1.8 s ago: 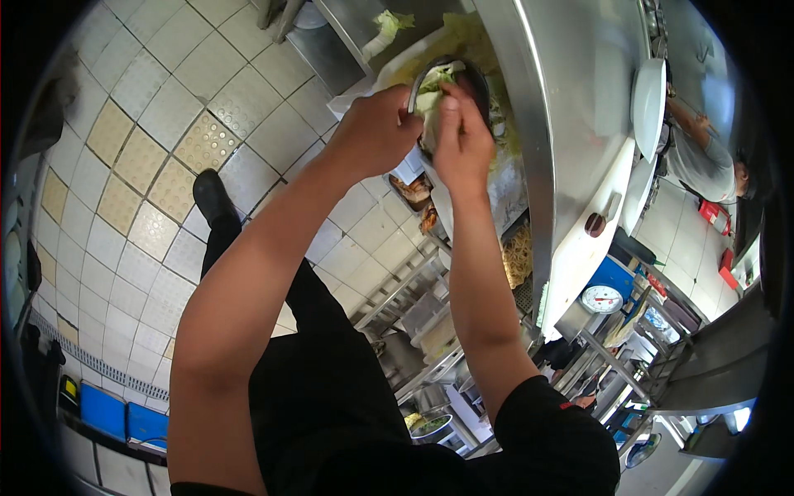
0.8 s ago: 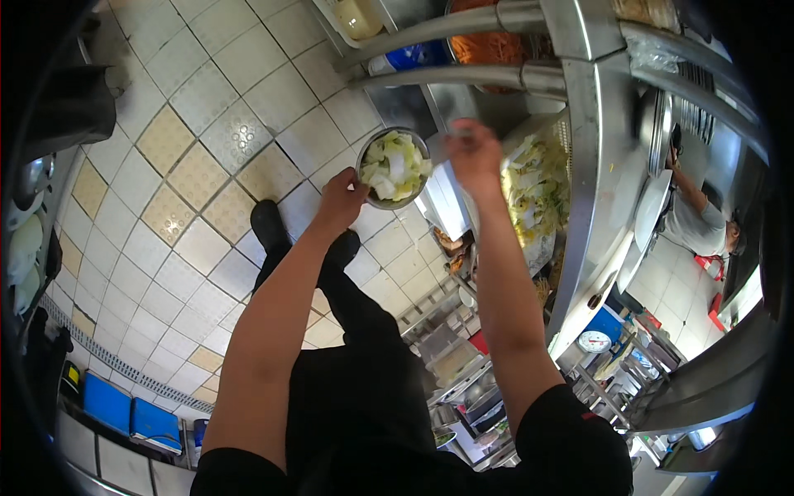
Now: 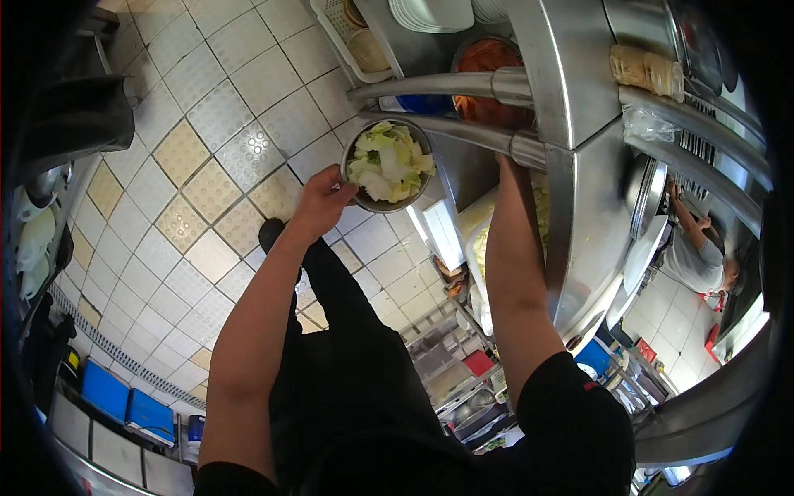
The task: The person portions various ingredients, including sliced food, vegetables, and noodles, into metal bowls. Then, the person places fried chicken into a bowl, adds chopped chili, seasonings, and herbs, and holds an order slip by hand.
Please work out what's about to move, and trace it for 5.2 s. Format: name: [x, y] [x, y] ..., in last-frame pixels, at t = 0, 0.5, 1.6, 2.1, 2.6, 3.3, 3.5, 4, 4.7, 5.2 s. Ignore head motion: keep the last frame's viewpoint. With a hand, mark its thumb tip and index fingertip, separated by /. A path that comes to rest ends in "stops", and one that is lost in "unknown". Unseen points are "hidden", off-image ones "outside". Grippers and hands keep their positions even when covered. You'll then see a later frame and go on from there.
metal bowl of cabbage: [387, 165] [401, 161] [427, 230] [704, 430] hidden hidden hidden hidden hidden hidden
handful of shredded carrot: hidden hidden [438, 246] [670, 420] hidden hidden hidden hidden hidden hidden
metal mixing bowl: hidden hidden hidden hidden hidden [678, 304] [642, 366] [572, 377] [453, 342] [455, 354]
left hand: [357, 184]/[358, 183] [369, 180]/[373, 175] [364, 237]/[370, 230] [398, 324]/[439, 286] unknown

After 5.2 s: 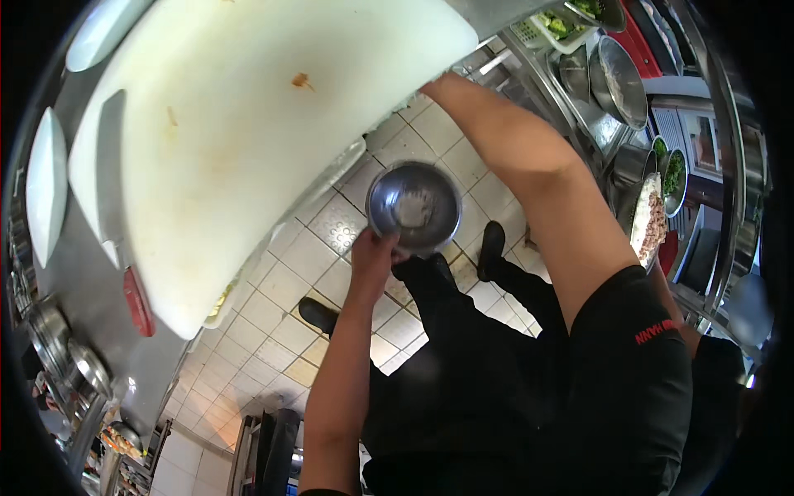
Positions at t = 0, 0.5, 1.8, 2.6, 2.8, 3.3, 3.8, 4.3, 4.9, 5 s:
metal mixing bowl: [413, 207] [435, 137] [465, 147] [443, 139] [459, 147] [466, 203] hidden hidden hidden hidden
portion of thick noodles: hidden hidden [460, 140] [440, 125] [459, 139] [463, 199] hidden hidden hidden hidden
left hand: [395, 234]/[394, 227] [418, 164]/[418, 160] [428, 171]/[429, 164] [423, 160]/[424, 156] [420, 166]/[421, 162] [421, 223]/[428, 209] unknown
right hand: [376, 71]/[373, 34] [398, 45]/[394, 23] [415, 95]/[426, 98] [463, 148]/[467, 117] [440, 80]/[441, 97] [544, 215]/[528, 216] unknown

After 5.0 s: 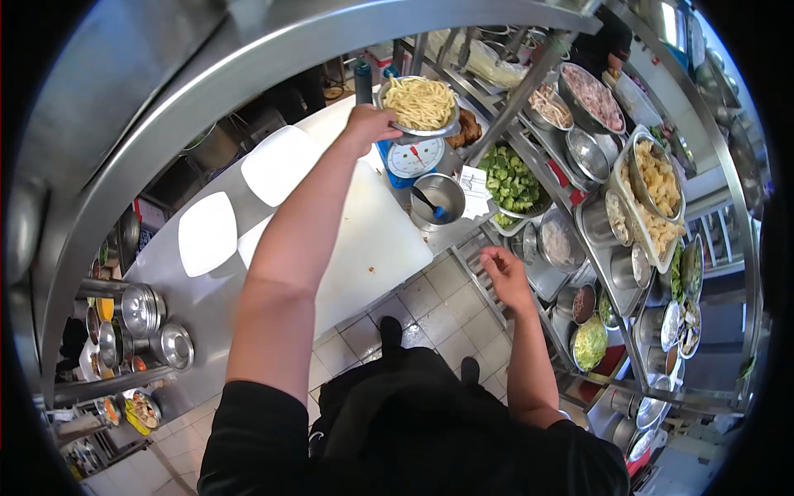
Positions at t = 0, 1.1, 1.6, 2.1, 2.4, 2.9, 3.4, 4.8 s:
metal mixing bowl: [418, 107] outside [139, 492] [118, 464] [114, 434] [107, 418] [95, 433] [95, 433]
portion of thick noodles: [418, 102] outside [139, 491] [118, 464] [113, 434] [107, 418] [95, 433] [95, 433]
white dish of stir-fry: hidden [100, 364] [100, 364] [100, 364] [100, 364] [98, 360] [84, 401] [65, 430]
left hand: [397, 113]/[391, 117] [220, 481]/[222, 487] [180, 485]/[179, 486] [148, 455]/[150, 455] [139, 421]/[141, 421] [125, 403]/[127, 401] [123, 435]/[128, 434] [96, 458]/[97, 458]
right hand: [485, 259]/[483, 255] [195, 476]/[182, 466] [141, 425]/[138, 418] [137, 401]/[132, 394] [115, 369]/[118, 365] [111, 351]/[113, 352] [87, 391]/[92, 388] [68, 423]/[70, 424]

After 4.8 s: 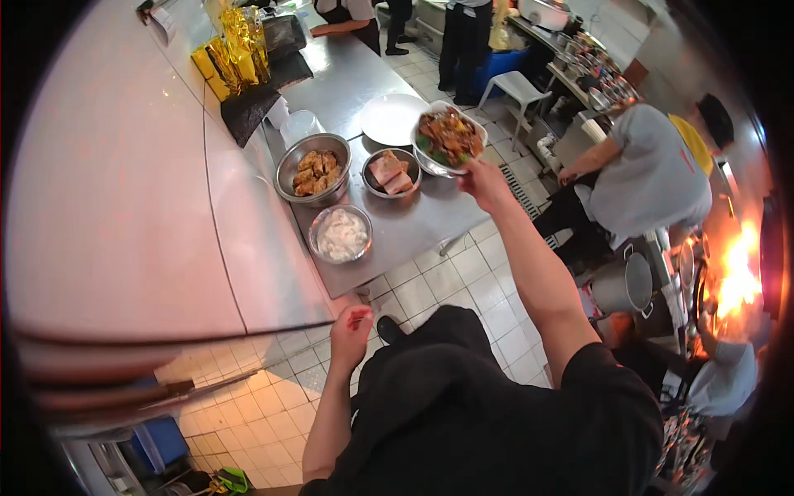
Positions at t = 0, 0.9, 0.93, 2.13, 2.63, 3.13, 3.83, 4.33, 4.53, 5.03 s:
white dish of stir-fry: [449, 138] [324, 100] [324, 100] [324, 100] [324, 100] [324, 100] hidden hidden hidden hidden
perforated metal colander: [313, 170] [311, 175] [307, 181] [339, 136] [311, 164] [308, 182] stops
fried chicken pieces: [315, 172] [315, 172] [315, 172] [371, 180] [416, 200] [384, 290] outside outside outside outside
metal mixing bowl: [432, 162] [432, 162] [432, 162] [374, 195] [427, 207] [393, 263] [392, 480] outside outside outside
left hand: [370, 317]/[367, 311] [299, 217]/[288, 227] [294, 224]/[283, 234] [316, 191]/[297, 175] [302, 199]/[298, 205] [372, 374]/[376, 372] outside outside outside outside
right hand: [465, 164]/[459, 167] [335, 108]/[334, 115] [334, 109]/[333, 118] [401, 183]/[395, 185] [450, 190]/[439, 191] [398, 247]/[389, 253] [376, 487]/[378, 488] outside outside outside

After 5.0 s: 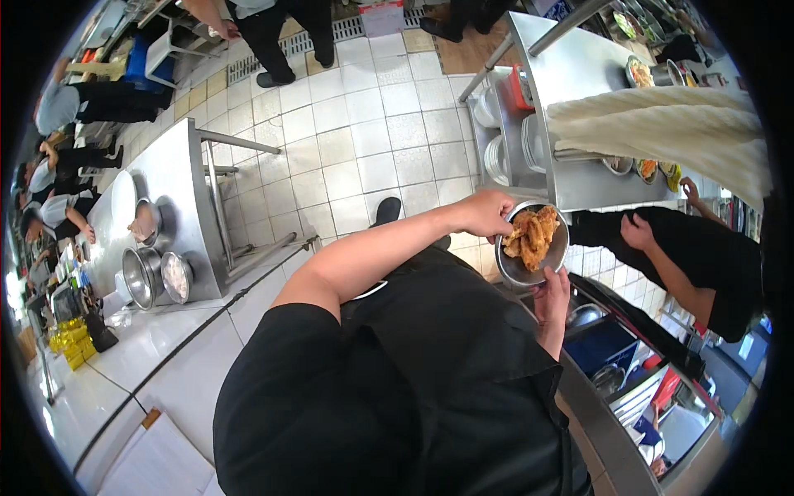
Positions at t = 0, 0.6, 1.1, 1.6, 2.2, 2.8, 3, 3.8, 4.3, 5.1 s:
fried chicken pieces: [531, 237] [470, 254] [547, 273] [667, 198] [701, 134] [710, 150] [712, 153] [689, 175] stops
metal mixing bowl: [532, 243] [470, 255] [542, 273] [658, 200] [698, 135] [707, 140] hidden hidden hidden hidden
metal mixing bowl: hidden hidden hidden [740, 170] [717, 137] [727, 153] [724, 156] [692, 176] stops
left hand: [509, 233]/[498, 224] [440, 253]/[432, 249] [512, 275]/[507, 274] [646, 191]/[644, 186] [693, 141]/[693, 140] [701, 125]/[700, 122] [709, 133]/[710, 129] [705, 152]/[697, 150] [693, 152]/[689, 149] [683, 155]/[680, 153]
right hand: [549, 268]/[547, 258] [559, 310]/[554, 309] [675, 268]/[669, 264] [663, 261]/[658, 262] [703, 137]/[697, 141] [712, 154]/[708, 158] [710, 159]/[706, 162] [688, 186]/[684, 187] [695, 156]/[692, 155] [691, 159]/[688, 160]

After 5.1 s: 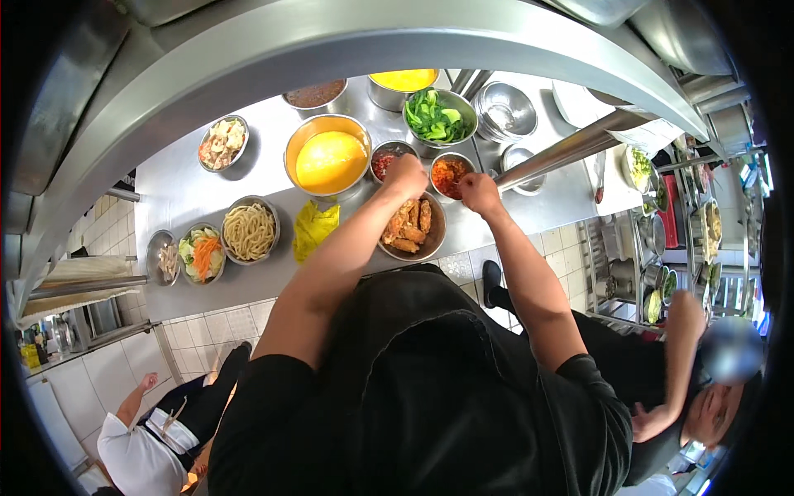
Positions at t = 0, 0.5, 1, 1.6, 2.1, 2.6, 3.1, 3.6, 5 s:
fried chicken pieces: [407, 224] [405, 220] [412, 219] [412, 218] [408, 221] [405, 223] [410, 246] [575, 237] [690, 310]
metal mixing bowl: [411, 227] [410, 224] [417, 222] [417, 221] [413, 223] [411, 225] [422, 249] [585, 242] [692, 311]
small metal spoon: [455, 179] [460, 187] [454, 177] [463, 190] [454, 180] [461, 196] hidden hidden hidden
scoops of chopped red chili: hidden hidden [423, 225] [423, 225] [417, 226] [413, 227] [412, 255] [565, 242] [690, 314]
left hand: [421, 186]/[415, 184] [375, 222]/[366, 220] [388, 227]/[383, 227] [388, 227]/[384, 228] [383, 235]/[377, 234] [380, 239]/[374, 237] [380, 263]/[384, 254] [555, 230]/[558, 222] [692, 297]/[692, 297]
right hand: [463, 182]/[462, 185] [466, 206]/[470, 207] [461, 183]/[464, 184] [476, 197]/[476, 200] [464, 180]/[464, 183] [469, 207]/[468, 202] [522, 226]/[526, 211] [614, 260]/[612, 251] [697, 318]/[695, 319]

